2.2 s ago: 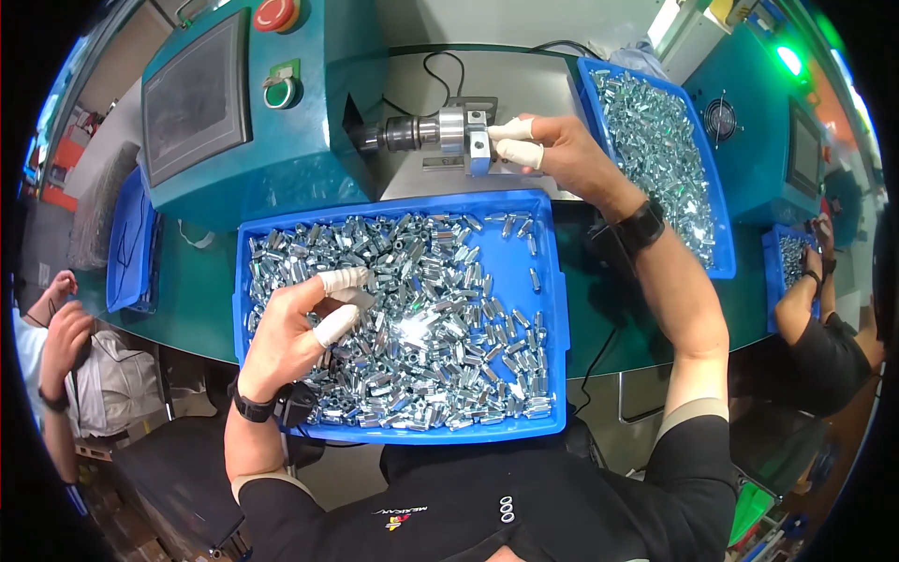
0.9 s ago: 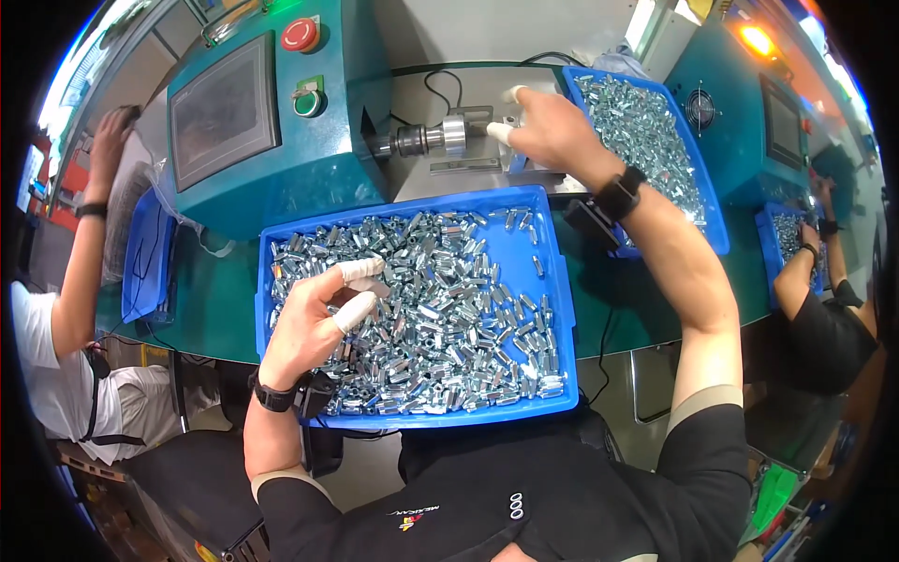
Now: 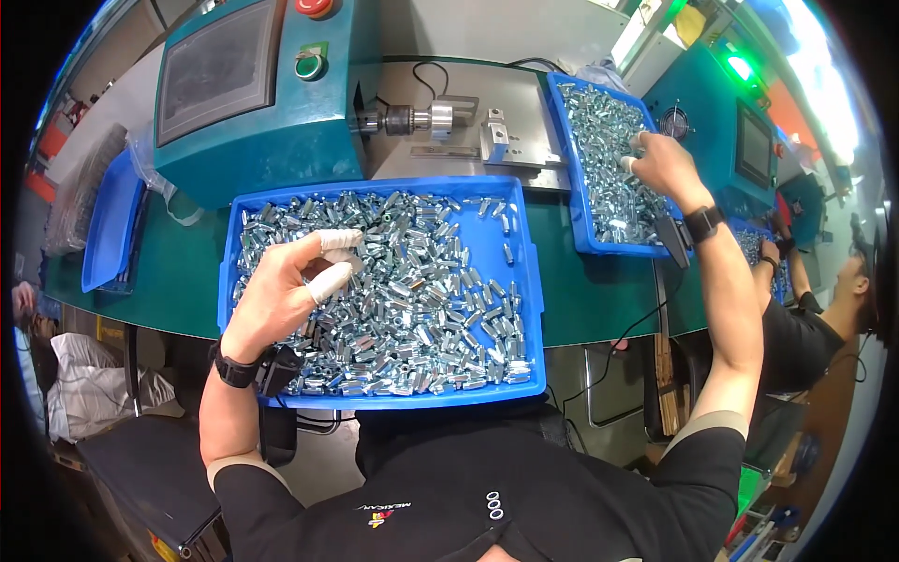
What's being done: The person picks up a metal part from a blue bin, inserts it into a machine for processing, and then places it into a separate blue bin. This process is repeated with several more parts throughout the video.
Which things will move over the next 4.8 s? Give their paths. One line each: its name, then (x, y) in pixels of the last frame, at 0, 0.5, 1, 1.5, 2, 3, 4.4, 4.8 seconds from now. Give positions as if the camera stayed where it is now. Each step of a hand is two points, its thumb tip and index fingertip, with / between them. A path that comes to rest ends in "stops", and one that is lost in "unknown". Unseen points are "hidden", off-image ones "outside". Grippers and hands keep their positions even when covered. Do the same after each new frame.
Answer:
sliding metal fixture block: (494, 136) (494, 136) (494, 136) (494, 136) (494, 136) (475, 134) (463, 133) (496, 140)
small silver metal part: hidden hidden (484, 207) (499, 114) (493, 115) (465, 131) (452, 133) (495, 115)
right hand: (626, 156)/(635, 138) (514, 261)/(510, 246) (506, 219)/(498, 205) (513, 122)/(509, 112) (512, 121)/(502, 111) (497, 147)/(483, 129) (485, 132)/(474, 121) (483, 118)/(497, 95)

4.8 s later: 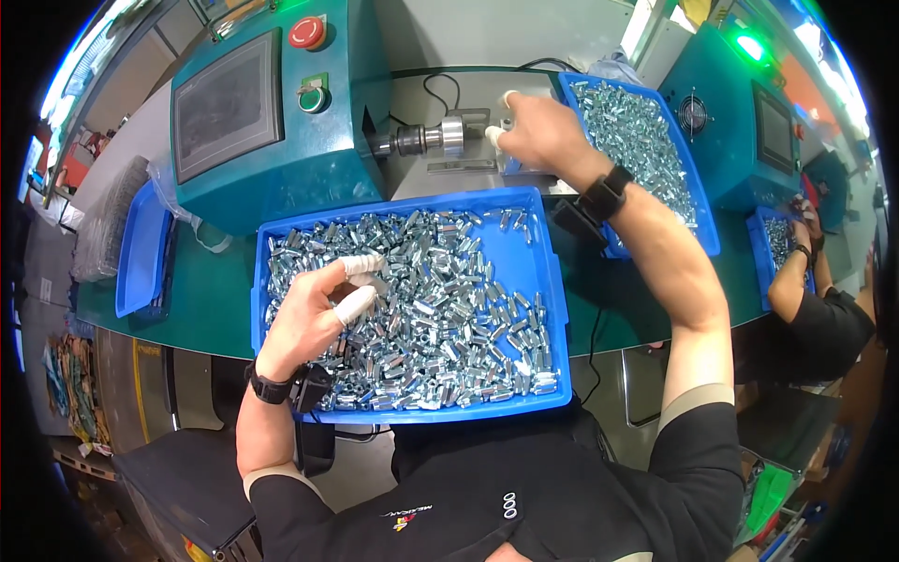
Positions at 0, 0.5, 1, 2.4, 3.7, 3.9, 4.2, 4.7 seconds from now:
sliding metal fixture block: (508, 150) (507, 147) (507, 147) (507, 147) (472, 145) (471, 149) (469, 148) (487, 152)
small silver metal part: hidden hidden (505, 214) (509, 128) (463, 143) (461, 145) (460, 144) (477, 149)
right hand: (493, 128)/(507, 102) (597, 173)/(604, 147) (530, 236)/(530, 228) (535, 136)/(517, 125) (498, 160)/(481, 146) (496, 164)/(478, 145) (494, 165)/(476, 145) (502, 150)/(496, 147)

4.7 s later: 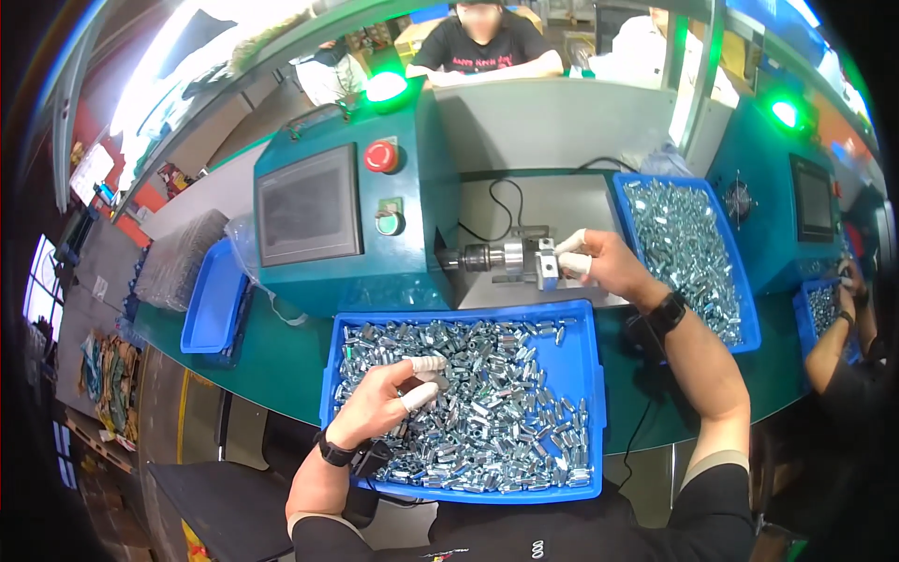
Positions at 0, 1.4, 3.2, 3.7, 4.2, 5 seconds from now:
small silver metal part: hidden (570, 322) (552, 254) (540, 257) (526, 257) (525, 254)
right hand: (561, 261)/(555, 256) (584, 321)/(578, 313) (568, 268)/(568, 252) (558, 271)/(554, 254) (547, 276)/(536, 253) (550, 264)/(540, 251)

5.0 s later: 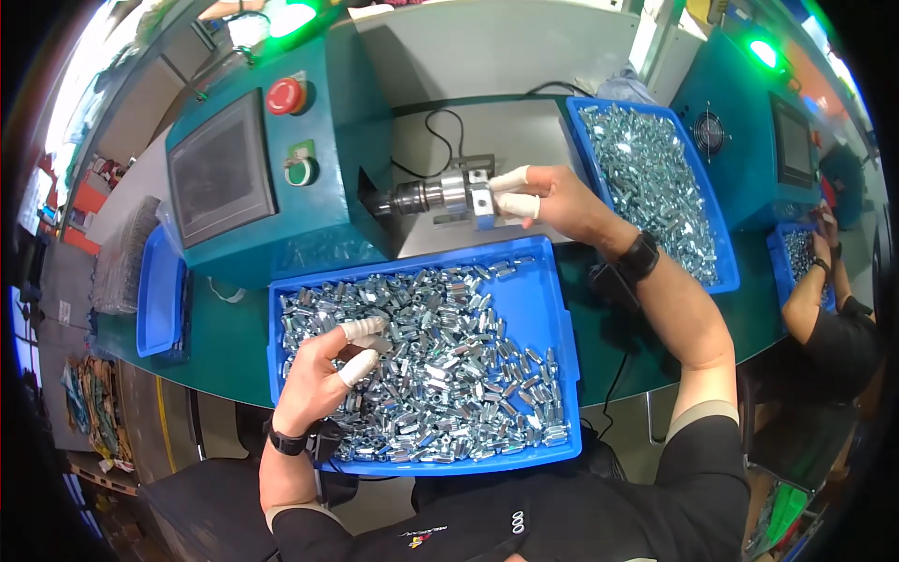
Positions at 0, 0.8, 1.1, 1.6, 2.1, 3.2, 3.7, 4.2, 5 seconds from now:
sliding metal fixture block: (480, 198) (510, 200) stops
small silver metal part: (471, 192) (526, 169) hidden hidden hidden hidden hidden hidden hidden
left hand: (369, 354)/(379, 325) (382, 351)/(391, 323) (379, 344)/(387, 312) (366, 350)/(358, 315) (452, 365)/(446, 317) (428, 335)/(414, 299) (414, 337)/(397, 298) (396, 344)/(401, 307) (403, 372)/(407, 340)
right hand: (501, 202)/(487, 188) (520, 174)/(532, 149) (641, 187)/(647, 156) (453, 392)/(406, 358) (495, 335)/(474, 310) (513, 263)/(499, 236) (523, 255)/(515, 232) (509, 278)/(505, 256) (563, 197)/(558, 183)

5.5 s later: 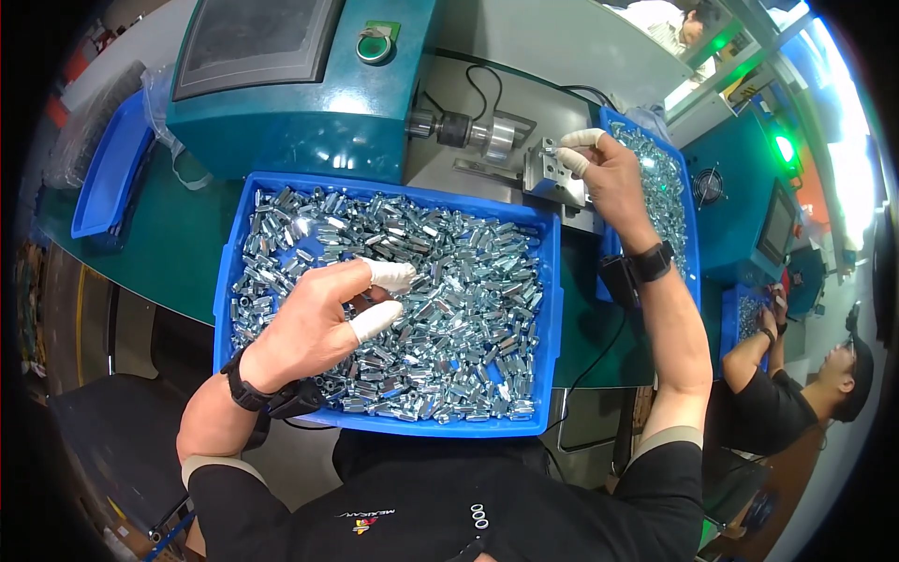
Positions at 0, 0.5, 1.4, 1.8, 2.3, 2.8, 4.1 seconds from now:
sliding metal fixture block: (541, 167) (541, 167) (534, 166) (515, 157) (518, 156) (515, 156) (541, 167)
small silver metal part: (553, 150) (549, 150) (526, 155) (506, 152) (505, 150) (501, 150) (540, 139)
left hand: (390, 309)/(404, 277) (392, 307)/(403, 276) (392, 312)/(407, 279) (385, 302)/(396, 271) (366, 292)/(377, 263) (363, 291)/(375, 260) (375, 287)/(387, 258)
right hand: (561, 155)/(562, 147) (559, 159)/(559, 152) (545, 185)/(540, 161) (528, 181)/(518, 157) (528, 187)/(515, 158) (524, 189)/(511, 159) (524, 137)/(547, 125)

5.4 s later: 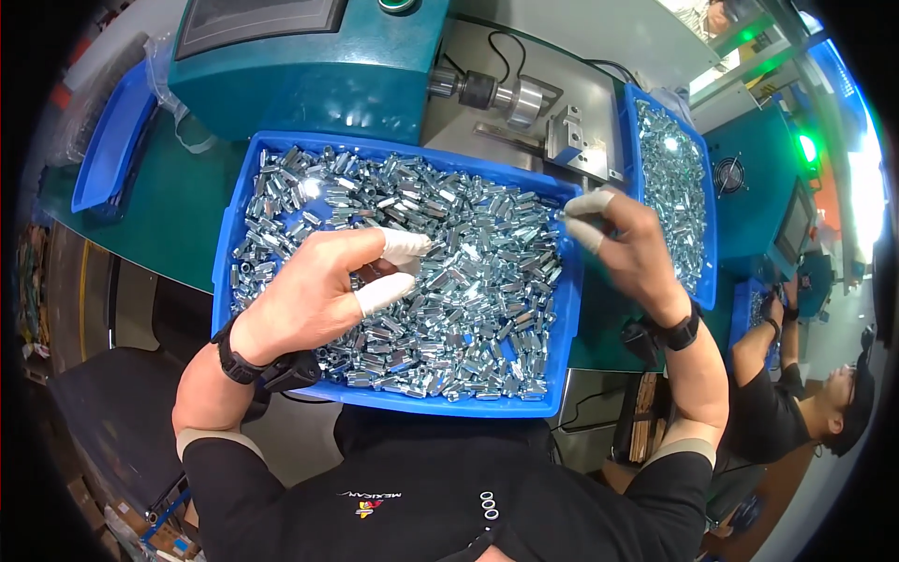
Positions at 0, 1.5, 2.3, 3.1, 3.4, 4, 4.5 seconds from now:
sliding metal fixture block: (566, 136) (561, 135) (543, 121) (562, 133) (570, 139) stops
small silver metal part: (560, 216) (552, 123) (525, 117) (550, 125) (573, 110) hidden hidden
left hand: (406, 287)/(420, 247) (399, 282)/(419, 253) (379, 263)/(389, 235) (379, 265)/(394, 231) (389, 265)/(402, 236) (402, 278)/(417, 246) (401, 274)/(416, 244)
right hand: (572, 229)/(571, 210) (570, 150)/(564, 131) (552, 160)/(540, 127) (575, 134)/(568, 137) (562, 107)/(581, 93) (634, 203)/(640, 182) (568, 211)/(565, 185)

